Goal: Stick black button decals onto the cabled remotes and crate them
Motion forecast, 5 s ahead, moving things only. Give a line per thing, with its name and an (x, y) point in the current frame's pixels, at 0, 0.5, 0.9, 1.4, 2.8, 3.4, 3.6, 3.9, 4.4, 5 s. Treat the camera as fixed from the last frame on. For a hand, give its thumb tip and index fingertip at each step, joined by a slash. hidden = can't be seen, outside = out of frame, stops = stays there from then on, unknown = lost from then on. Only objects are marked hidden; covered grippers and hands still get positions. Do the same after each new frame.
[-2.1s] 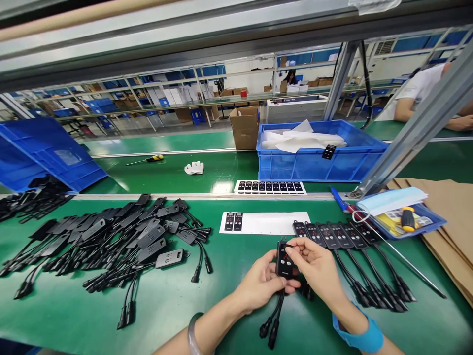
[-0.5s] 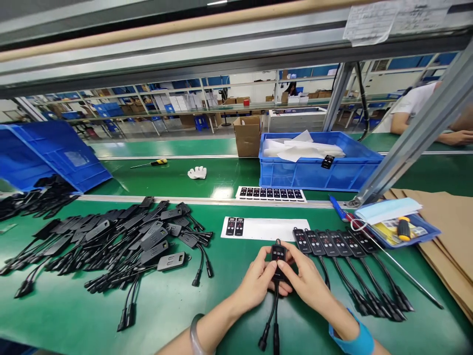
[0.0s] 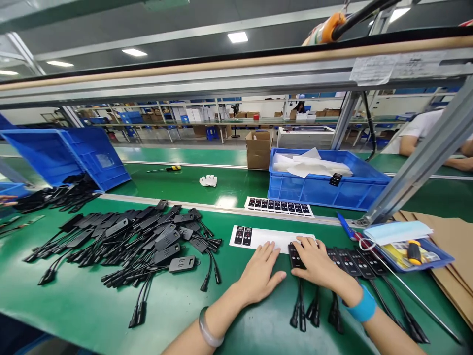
black cabled remote: hidden hidden hidden (192, 218) (292, 275) (293, 275) (293, 275) (291, 274) (285, 270) (284, 252)
black button decal: (248, 237) (246, 238) (270, 243) (291, 261) (293, 272) (294, 273) (294, 274) (291, 272) (285, 266) hidden
left hand: (286, 275)/(282, 250) (290, 286)/(287, 252) (228, 233)/(226, 220) (203, 226)/(202, 221) (300, 290)/(295, 271) (301, 288)/(295, 273) (301, 288)/(294, 274) (292, 276)/(291, 272) (287, 268)/(286, 266) (264, 262)/(269, 247)
right hand: (294, 266)/(288, 242) (249, 232)/(246, 233) (280, 237)/(278, 241) (303, 257)/(301, 257) (296, 261)/(297, 261) (295, 263)/(297, 264) (295, 263)/(299, 252) (291, 266)/(290, 252) (288, 270)/(282, 252) (282, 261)/(277, 244)

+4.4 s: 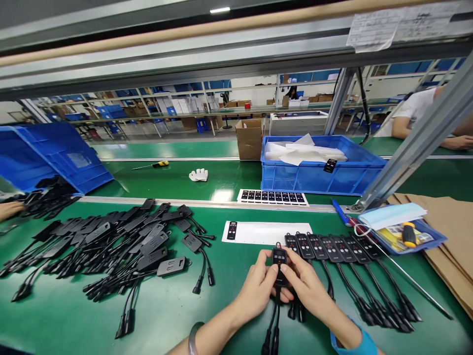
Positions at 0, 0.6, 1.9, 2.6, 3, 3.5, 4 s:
black cabled remote: (279, 263) (279, 244) stops
black cabled remote: (192, 242) (192, 242) hidden (266, 253) (281, 267) (285, 273) (284, 274)
black button decal: (232, 231) (232, 231) (265, 241) (296, 253) (298, 261) (285, 271) (285, 272)
left hand: (282, 263)/(280, 260) (258, 257)/(263, 241) (206, 238)/(192, 219) (278, 261)/(277, 255) (293, 295)/(290, 262) (294, 297)/(294, 266) (294, 292)/(294, 267)
right hand: (283, 263)/(276, 245) (277, 254)/(272, 237) (273, 236)/(275, 237) (307, 249)/(304, 248) (305, 249)/(305, 250) (286, 260)/(290, 262) (286, 260)/(290, 262)

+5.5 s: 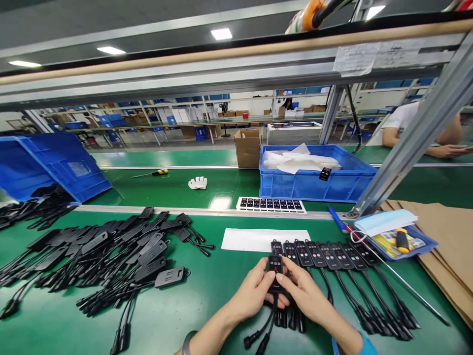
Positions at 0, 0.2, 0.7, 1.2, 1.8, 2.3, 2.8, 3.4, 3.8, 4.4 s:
black cabled remote: (276, 271) (265, 261) (260, 265) (261, 265) hidden hidden hidden hidden hidden hidden
white decal backing strip: (266, 240) (266, 237) (264, 210) hidden hidden hidden hidden hidden hidden hidden
bunch of black cabled remotes: hidden hidden hidden hidden (271, 277) (279, 282) (281, 285) (281, 293) stops
left hand: (279, 270)/(281, 267) (267, 261)/(269, 259) (261, 269)/(263, 250) (262, 273)/(261, 253) (269, 295)/(267, 263) (279, 313)/(283, 272) (273, 303)/(280, 274) (284, 341)/(289, 268) (283, 338)/(287, 261) (282, 334)/(290, 265)
right hand: (278, 269)/(270, 258) (294, 237)/(289, 232) (302, 210)/(307, 214) (343, 171)/(326, 177) (285, 284)/(272, 264) (311, 297)/(291, 271) (308, 302)/(292, 286) (312, 290)/(311, 293) (315, 288)/(314, 292) (344, 277)/(344, 279)

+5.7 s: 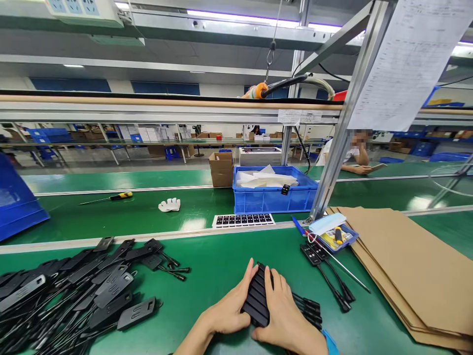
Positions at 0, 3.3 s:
left hand: (244, 324)/(254, 264) (247, 290)/(249, 262)
right hand: (258, 338)/(265, 270) (457, 318)/(443, 314)

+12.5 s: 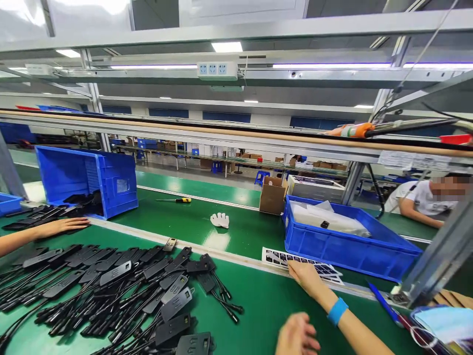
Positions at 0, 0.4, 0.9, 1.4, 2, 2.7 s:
full sheet of black decals: (302, 265) outside outside outside outside outside
right hand: (291, 268)/(286, 272) (325, 345)/(316, 329) outside outside outside outside

